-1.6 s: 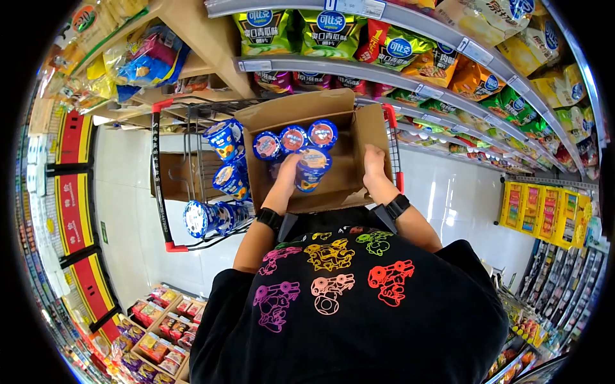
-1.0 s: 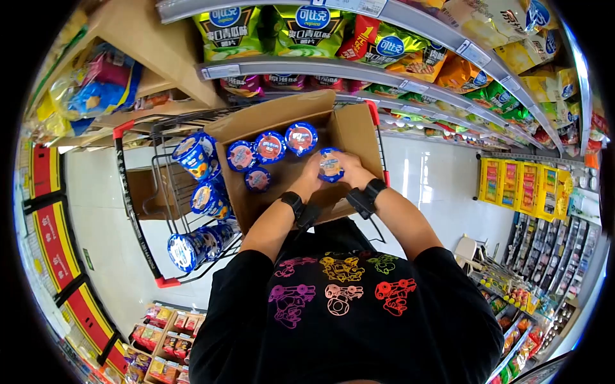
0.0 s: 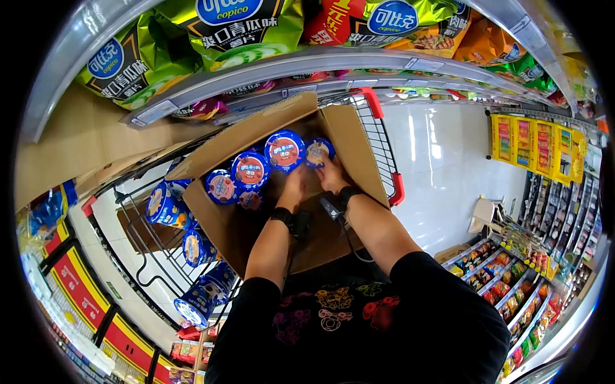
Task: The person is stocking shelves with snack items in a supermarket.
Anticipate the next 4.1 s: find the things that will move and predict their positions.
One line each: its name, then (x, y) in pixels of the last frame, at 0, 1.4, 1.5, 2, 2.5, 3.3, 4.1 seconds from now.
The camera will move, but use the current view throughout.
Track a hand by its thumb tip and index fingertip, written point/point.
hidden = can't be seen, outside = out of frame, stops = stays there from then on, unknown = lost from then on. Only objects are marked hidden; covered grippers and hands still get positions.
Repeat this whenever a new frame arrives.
blue cookie cup with tan lid: (319, 154) (307, 177) (306, 177) (301, 183) (301, 183) (301, 183) hidden
stack of blue cookie cups with tan lid: (198, 248) (198, 248) (198, 248) (196, 248) (196, 245) (310, 202) (319, 188)
left hand: (301, 162)/(303, 160) (303, 190)/(302, 185) (304, 202)/(299, 197) (205, 278)/(199, 270) (203, 274)/(174, 275) (290, 208)/(299, 204) (295, 170)/(320, 172)
right hand: (322, 153)/(327, 150) (317, 172)/(323, 162) (316, 178)/(326, 171) (205, 259)/(202, 249) (195, 244)/(194, 235) (300, 186)/(295, 186) (308, 223)/(319, 195)

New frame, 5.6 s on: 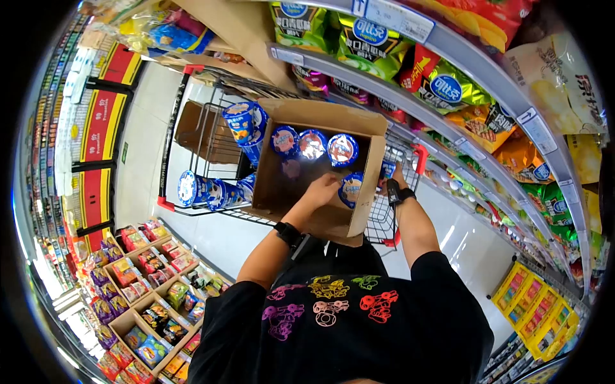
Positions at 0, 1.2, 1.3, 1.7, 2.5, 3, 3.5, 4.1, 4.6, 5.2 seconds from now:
blue cookie cup with pink lid: (386, 173) (383, 199) (375, 198) (310, 208) (286, 168) (277, 175) stops
blue cookie cup with white lid: (191, 188) (191, 188) (191, 188) (191, 188) (191, 188) (191, 188) (189, 188) (309, 182) (309, 182) (293, 182)
left hand: (337, 184)/(334, 179) (352, 192)/(363, 167) (349, 197)/(362, 168) (301, 190)/(314, 190) (282, 167)/(284, 169) (185, 172)/(183, 160) (172, 196)/(162, 188) (299, 178)/(301, 174) (302, 184)/(303, 180) (251, 190)/(253, 182)
right hand: (396, 161)/(382, 174) (392, 215)/(404, 185) (385, 216)/(395, 185) (309, 194)/(311, 179) (298, 174)/(301, 169) (238, 160)/(238, 151) (186, 189)/(192, 173) (314, 176)/(309, 177) (318, 180)/(321, 188) (273, 180)/(272, 181)

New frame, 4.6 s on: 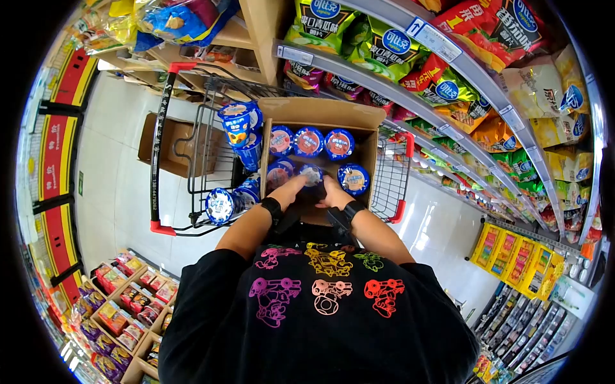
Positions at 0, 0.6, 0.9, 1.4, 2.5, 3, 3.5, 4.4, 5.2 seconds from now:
blue cookie cup with white lid: (222, 205) (222, 205) (221, 207) (227, 203) (321, 184) (306, 178) (301, 185) stops
blue cookie cup with white lid: (243, 199) (243, 199) (243, 199) (243, 199) (243, 199) (243, 199) (247, 203) (256, 196) (300, 145)
left hand: (309, 180)/(306, 177) (281, 192)/(278, 184) (215, 219)/(203, 218) (217, 217)/(198, 200) (320, 189)/(310, 173) (306, 196)/(304, 187) (237, 194)/(232, 189) (245, 194)/(237, 195) (278, 177)/(269, 150)
right hand: (322, 175)/(321, 183) (294, 179)/(291, 180) (238, 212)/(235, 205) (220, 207)/(228, 196) (329, 174)/(323, 179) (312, 180)/(318, 181) (229, 200)/(229, 191) (247, 201)/(250, 196) (317, 159)/(311, 137)

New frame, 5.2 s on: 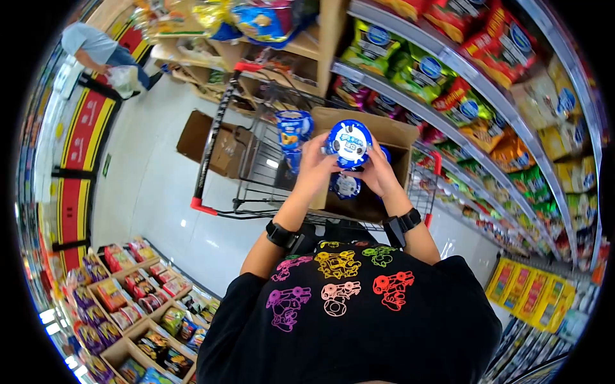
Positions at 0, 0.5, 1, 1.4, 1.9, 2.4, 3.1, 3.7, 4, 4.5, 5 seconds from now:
blue cookie cup with white lid: (349, 144) (358, 186) (350, 182) stops
blue cookie cup with tan lid: hidden hidden (343, 200) (350, 204) (356, 205) (351, 205) (352, 203) (352, 203) (351, 207) (362, 205) (361, 208)
left hand: (336, 157)/(330, 135) (350, 196)/(345, 175) (321, 203)/(325, 191) (329, 216)/(333, 202) (340, 216)/(334, 212) (347, 204)/(339, 200) (350, 199)/(349, 195) (354, 197)/(350, 194) (348, 194)/(346, 200) (353, 190)/(357, 193) (353, 192)/(354, 196)
right hand: (369, 147)/(364, 131) (370, 179)/(369, 174) (341, 186)/(342, 188) (348, 192)/(353, 190) (353, 198)/(358, 193) (352, 192)/(354, 192) (354, 194)/(354, 192) (353, 206)/(356, 195) (354, 200)/(353, 197) (350, 207)/(363, 195) (354, 204)/(366, 193)

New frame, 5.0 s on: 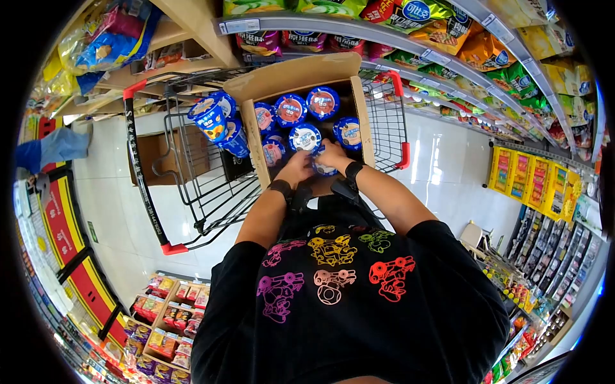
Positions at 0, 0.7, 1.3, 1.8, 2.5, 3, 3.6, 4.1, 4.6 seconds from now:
stack of blue cookie cups with tan lid: (349, 133) (349, 133) (349, 133) (349, 133) (349, 133) (349, 133) (363, 116) (350, 110) (346, 121)
blue cookie cup with tan lid: (209, 119) (209, 119) (208, 121) (214, 124) (318, 162) (329, 161) (354, 142) (346, 141) (346, 154)
left hand: (309, 149)/(313, 151) (308, 164)/(306, 167) (198, 134)/(186, 128) (205, 147)/(197, 131) (294, 171)/(300, 160) (306, 177)/(310, 162) (350, 151)/(351, 119) (342, 136)/(336, 115) (347, 150)/(342, 139)
right hand: (316, 161)/(324, 142) (308, 161)/(314, 155) (200, 109)/(205, 116) (220, 126)/(224, 111) (323, 145)/(314, 152) (325, 143)/(331, 145) (362, 104)/(372, 102) (339, 99)/(356, 96) (339, 124)/(345, 102)

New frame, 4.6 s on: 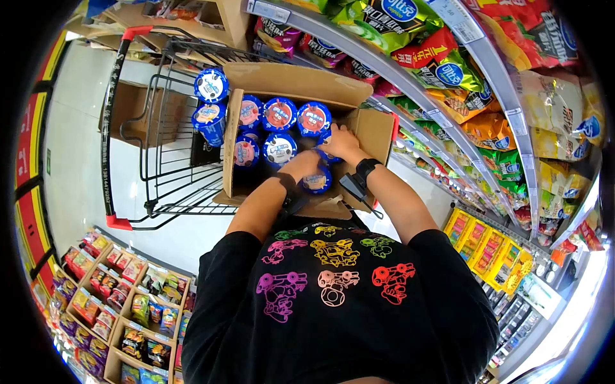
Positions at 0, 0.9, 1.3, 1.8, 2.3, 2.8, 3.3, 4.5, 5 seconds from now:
stack of blue cookie cups with tan lid: (209, 122) (209, 122) (209, 122) (209, 122) (209, 122) (209, 122) (212, 120) (209, 123) (191, 122)
left hand: (320, 175)/(318, 162) (331, 170)/(328, 163) (324, 176)/(319, 162) (321, 178)/(312, 166) (325, 178)/(315, 172) (281, 152)/(286, 151) (193, 129)/(195, 127) (183, 134)/(188, 129) (179, 139)/(164, 124)
right hand: (321, 148)/(335, 128) (318, 148)/(329, 128) (323, 151)/(340, 143) (315, 168)/(320, 171) (315, 163)/(319, 167) (302, 145)/(309, 138) (201, 127)/(210, 133) (210, 112)/(212, 114) (199, 124)/(201, 121)

